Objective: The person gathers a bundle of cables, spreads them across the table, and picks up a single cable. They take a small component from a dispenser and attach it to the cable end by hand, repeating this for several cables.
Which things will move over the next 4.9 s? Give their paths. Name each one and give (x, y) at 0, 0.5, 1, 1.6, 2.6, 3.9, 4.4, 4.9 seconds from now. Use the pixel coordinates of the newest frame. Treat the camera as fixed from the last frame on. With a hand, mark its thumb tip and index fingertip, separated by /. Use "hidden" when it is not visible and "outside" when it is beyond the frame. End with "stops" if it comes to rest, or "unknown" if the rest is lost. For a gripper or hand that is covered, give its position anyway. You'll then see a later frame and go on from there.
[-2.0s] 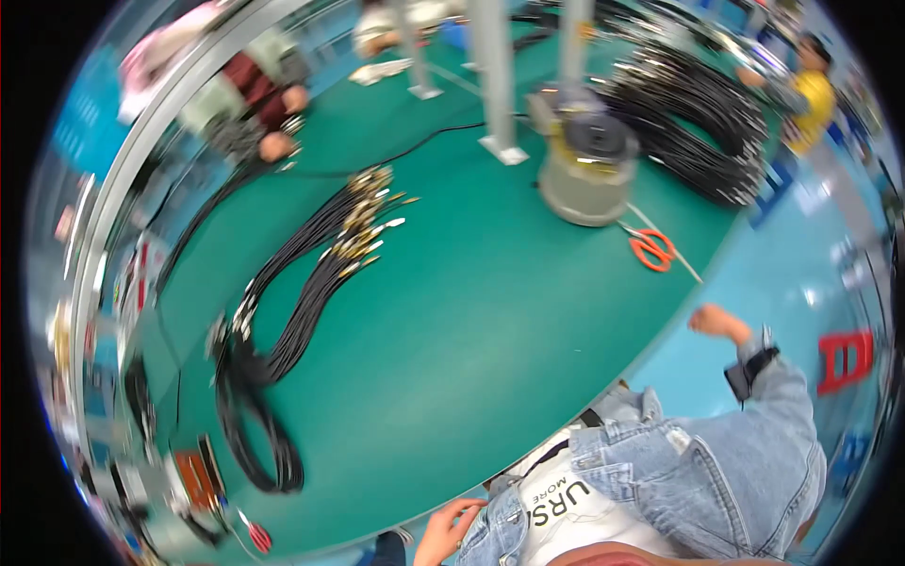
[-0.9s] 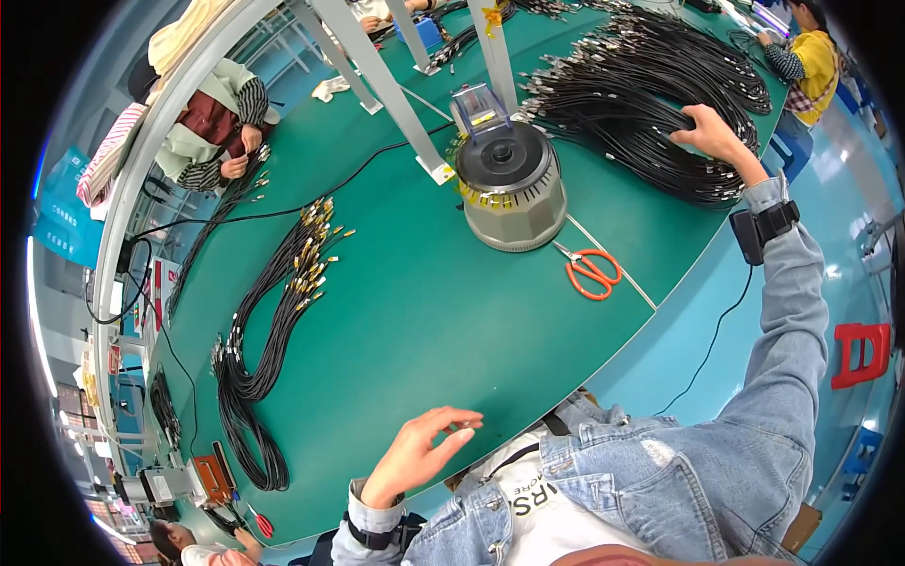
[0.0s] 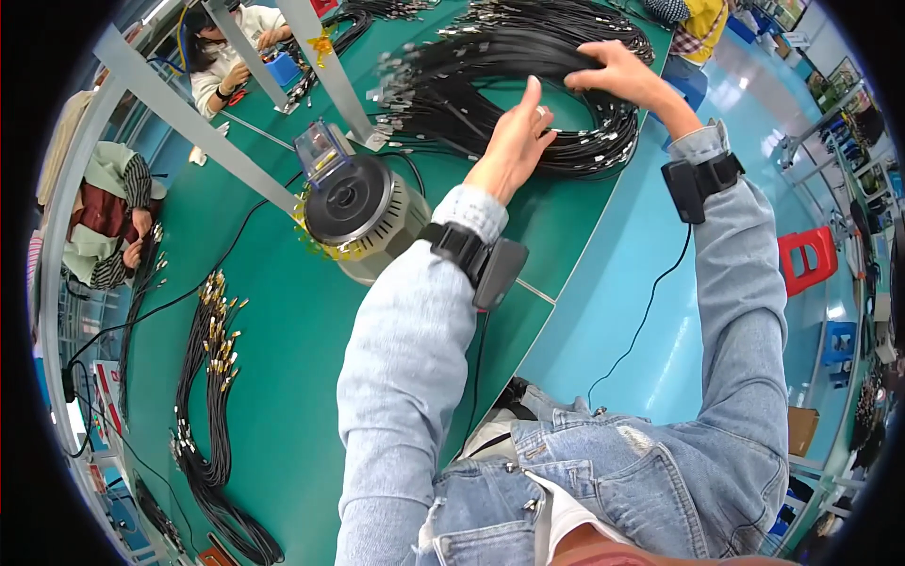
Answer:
bundle of black cables with silver connectors: (611, 96) (619, 95) (615, 97) (594, 82) (603, 153) (602, 175) (603, 160) (607, 163)
left hand: (536, 84)/(546, 95) (547, 45)/(548, 48) (523, 57)/(524, 65) (445, 45)/(446, 57) (494, 137)/(494, 132) (549, 220)/(549, 211) (533, 224)/(532, 215) (541, 226)/(539, 219)
right hand: (572, 84)/(574, 78) (598, 125)/(579, 122) (660, 90)/(614, 70) (643, 71)/(593, 79) (612, 48)/(604, 71) (560, 39)/(566, 52) outside (620, 7)/(605, 9)

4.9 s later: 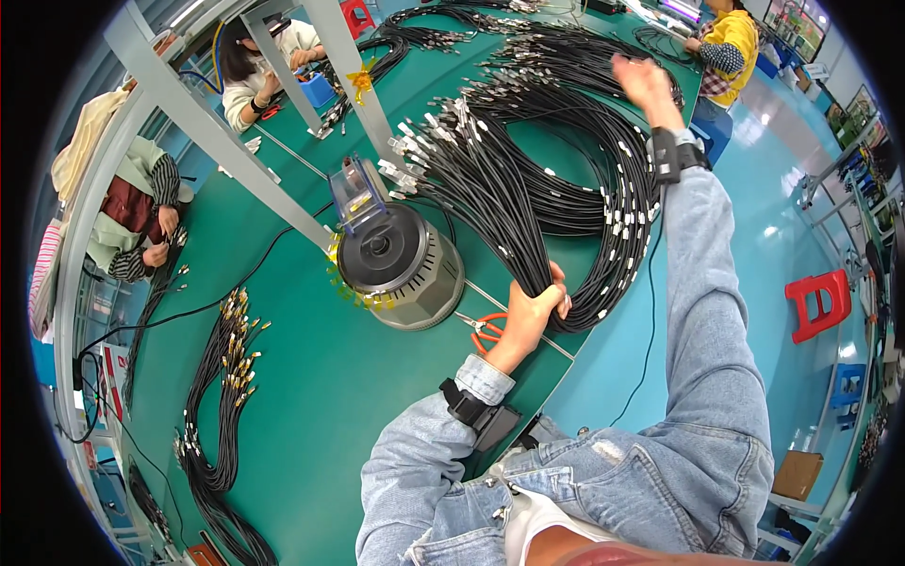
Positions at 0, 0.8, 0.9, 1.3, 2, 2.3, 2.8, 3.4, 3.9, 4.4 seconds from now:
bundle of black cables with silver connectors: (629, 233) (620, 256) (623, 244) (637, 245) (519, 480) (384, 534) (364, 563) (310, 528) (286, 502) (270, 518)
left hand: (560, 286)/(558, 278) (574, 287)/(572, 278) (576, 280)/(574, 270) (583, 263)/(582, 245) (322, 521)/(306, 457) (239, 548)/(218, 506) (266, 541)/(262, 522) (241, 444)/(231, 425) (213, 414)/(206, 400) (238, 452)/(212, 433)
right hand: (648, 55)/(634, 57) (575, 134)/(591, 116) (588, 112)/(599, 103) (605, 87)/(612, 92) (644, 101)/(625, 80) (445, 428)/(413, 374) (379, 483)/(378, 478) (329, 470)/(331, 475) (300, 469)/(302, 471) (347, 518)/(353, 513)

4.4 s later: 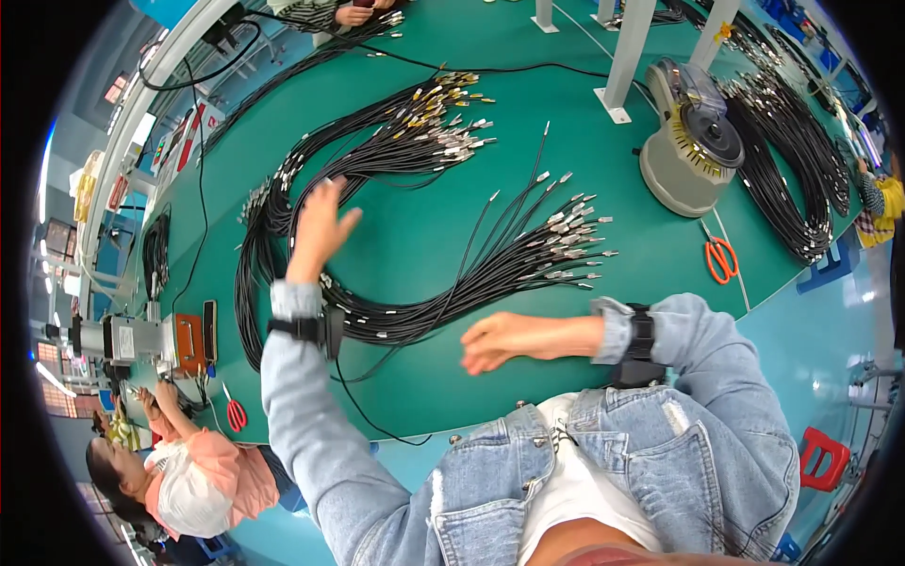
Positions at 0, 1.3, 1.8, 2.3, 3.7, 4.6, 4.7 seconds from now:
bundle of black cables with silver connectors: (339, 308) (357, 315) (358, 302) (387, 291) stops
left hand: (361, 218)/(347, 181) (341, 185)/(326, 160) (340, 182)/(336, 163) (427, 237)/(416, 206) (548, 295)/(548, 294) (562, 295)/(561, 293) (563, 297)/(561, 294)

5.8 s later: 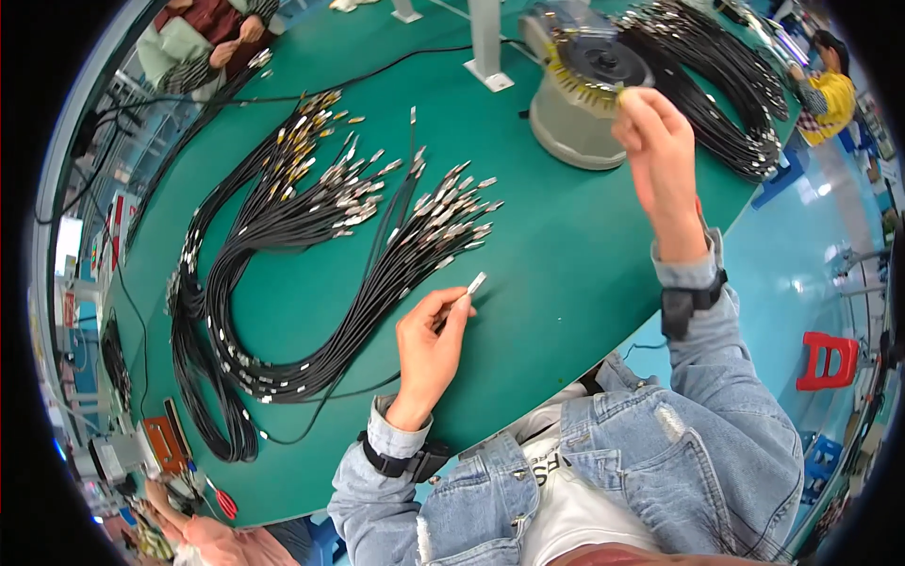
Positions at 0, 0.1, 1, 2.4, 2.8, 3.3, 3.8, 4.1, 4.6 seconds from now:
small piece of yellow tape: (624, 96) (588, 139) (481, 260) (480, 275) (462, 282) (465, 277) (468, 277) (469, 277) (459, 284)
left hand: (465, 300)/(467, 293) (462, 302)/(462, 292) (476, 306)/(465, 291) (455, 284)/(460, 273) (459, 288)/(462, 268) (461, 291)/(462, 272) (462, 292)/(462, 272) (463, 293)/(462, 272) (448, 279)/(451, 289)
right hand: (619, 106)/(615, 116) (592, 145)/(593, 156) (486, 287)/(489, 266) (488, 284)/(490, 273) (474, 289)/(474, 290) (476, 287)/(479, 287) (477, 284)/(483, 288) (479, 287)/(488, 288) (469, 293)/(474, 288)

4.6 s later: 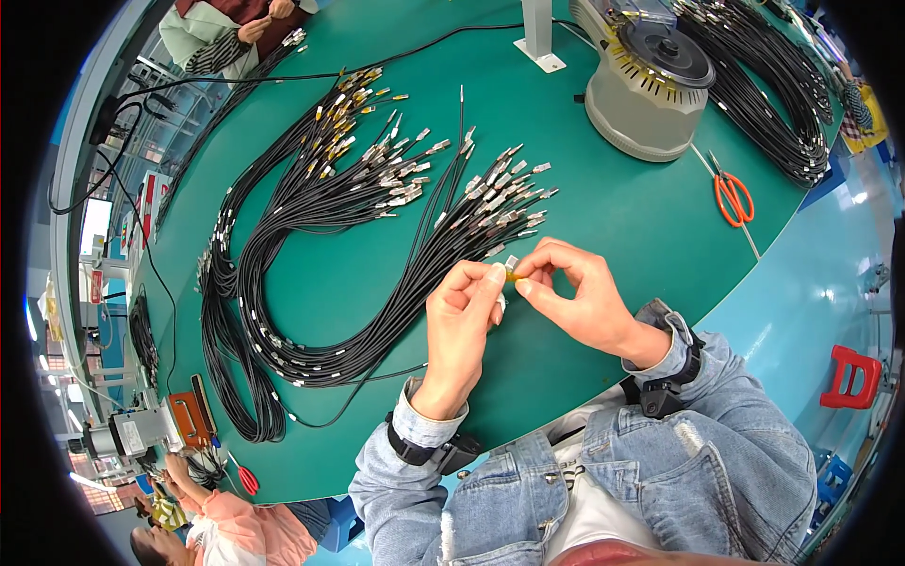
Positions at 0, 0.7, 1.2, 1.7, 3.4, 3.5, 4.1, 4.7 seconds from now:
single black cable: (414, 368) (411, 373) (418, 367) (417, 368) (412, 395) (414, 393) (419, 402) (478, 349)
small piece of yellow tape: (512, 276) (505, 269) (511, 270) (501, 268) hidden hidden hidden (541, 296)
left hand: (499, 271)/(502, 280) (499, 271)/(501, 276) (503, 282)/(506, 283) (498, 280)/(500, 284) (518, 288)/(532, 296) (520, 290)/(534, 296) (534, 308)/(542, 318) (475, 275)/(468, 262)
right hand: (521, 286)/(526, 281) (519, 280)/(524, 283) (523, 280)/(526, 282) (522, 277)/(527, 280) (544, 248)/(524, 256) (546, 247)/(527, 256) (686, 111)/(666, 110) (692, 85)/(681, 95)

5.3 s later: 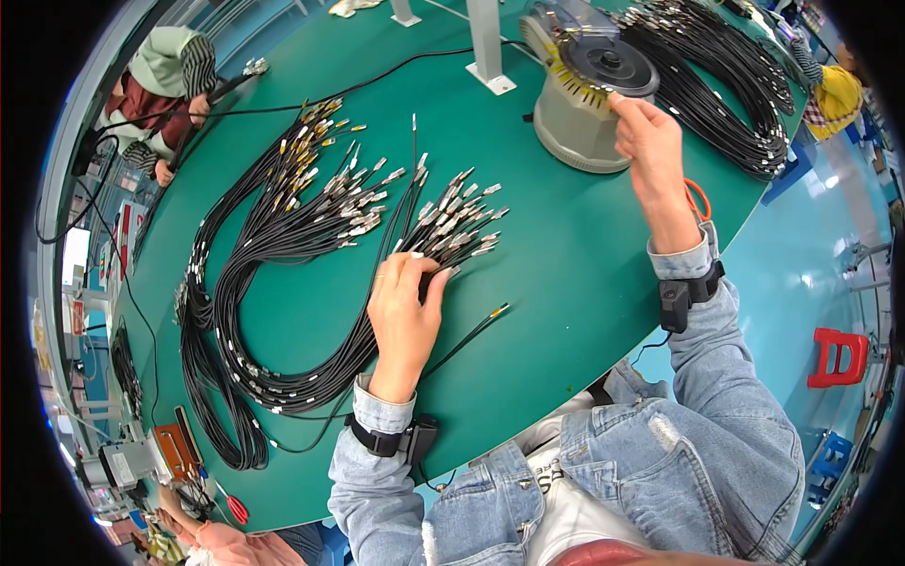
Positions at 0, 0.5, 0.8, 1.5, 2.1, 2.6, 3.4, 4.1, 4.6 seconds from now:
single black cable: hidden (387, 335) (381, 339) (365, 368) (386, 348) (386, 350) (387, 350) (383, 359) (383, 362)
small piece of yellow tape: (609, 98) (615, 97) (490, 198) (513, 190) (499, 191) (478, 260) (481, 265) (469, 271) (473, 266)
left hand: (446, 274)/(436, 267) (473, 273)/(466, 262) (460, 275)/(460, 271) (438, 294)/(431, 291) (478, 271)/(475, 255) (473, 272)/(475, 258) (477, 277)/(478, 262) (454, 264)/(467, 282) (465, 269)/(471, 279)
right hand: (616, 95)/(608, 108) (621, 100)/(615, 104) (505, 229)/(498, 206) (507, 226)/(511, 192) (501, 241)/(501, 204) (488, 273)/(495, 271) (489, 271)/(498, 275) (487, 274)/(484, 271) (488, 275)/(492, 277)

